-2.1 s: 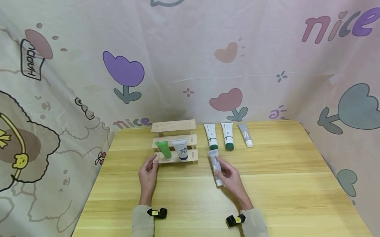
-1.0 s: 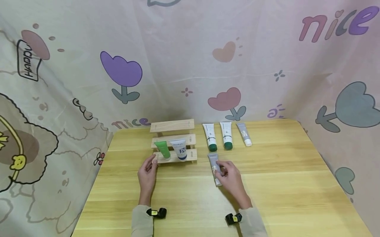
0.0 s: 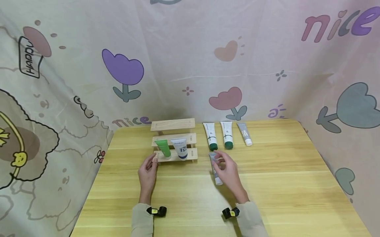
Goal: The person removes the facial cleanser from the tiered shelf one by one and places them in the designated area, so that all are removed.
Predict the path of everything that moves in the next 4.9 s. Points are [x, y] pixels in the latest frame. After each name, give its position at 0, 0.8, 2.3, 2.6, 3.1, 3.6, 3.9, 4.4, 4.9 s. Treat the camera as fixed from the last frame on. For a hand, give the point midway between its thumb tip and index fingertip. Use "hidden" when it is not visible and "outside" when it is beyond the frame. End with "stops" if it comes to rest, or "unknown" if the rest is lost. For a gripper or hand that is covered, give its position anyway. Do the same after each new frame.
white and blue cleanser tube: [181, 148] [181, 148] [182, 149] [185, 151] [192, 153] [202, 152] [210, 151] [222, 153] [230, 158]
right hand: [209, 158] [182, 149] [178, 152] [181, 153] [187, 156] [199, 156] [207, 156] [222, 154] [230, 158]

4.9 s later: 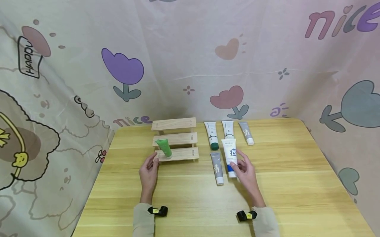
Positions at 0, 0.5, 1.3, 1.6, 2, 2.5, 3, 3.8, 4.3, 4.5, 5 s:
white and blue cleanser tube: [231, 157] [230, 161] [235, 166] stops
right hand: [231, 158] [231, 160] [232, 165] [235, 166] [235, 166] [232, 162] [218, 160] [189, 154] [173, 150] [170, 149] [161, 150]

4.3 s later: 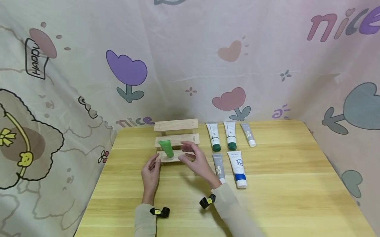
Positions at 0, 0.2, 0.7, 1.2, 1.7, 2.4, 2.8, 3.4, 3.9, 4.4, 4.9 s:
green cleanser tube: [167, 149] [167, 149] [167, 149] [168, 149] [181, 154] [192, 161] [202, 162] [220, 162] [240, 161] [252, 163] [253, 168]
right hand: [176, 151] [172, 150] [164, 151] [164, 151] [177, 155] [189, 163] [200, 163] [220, 161] [241, 161] [253, 162] [255, 166]

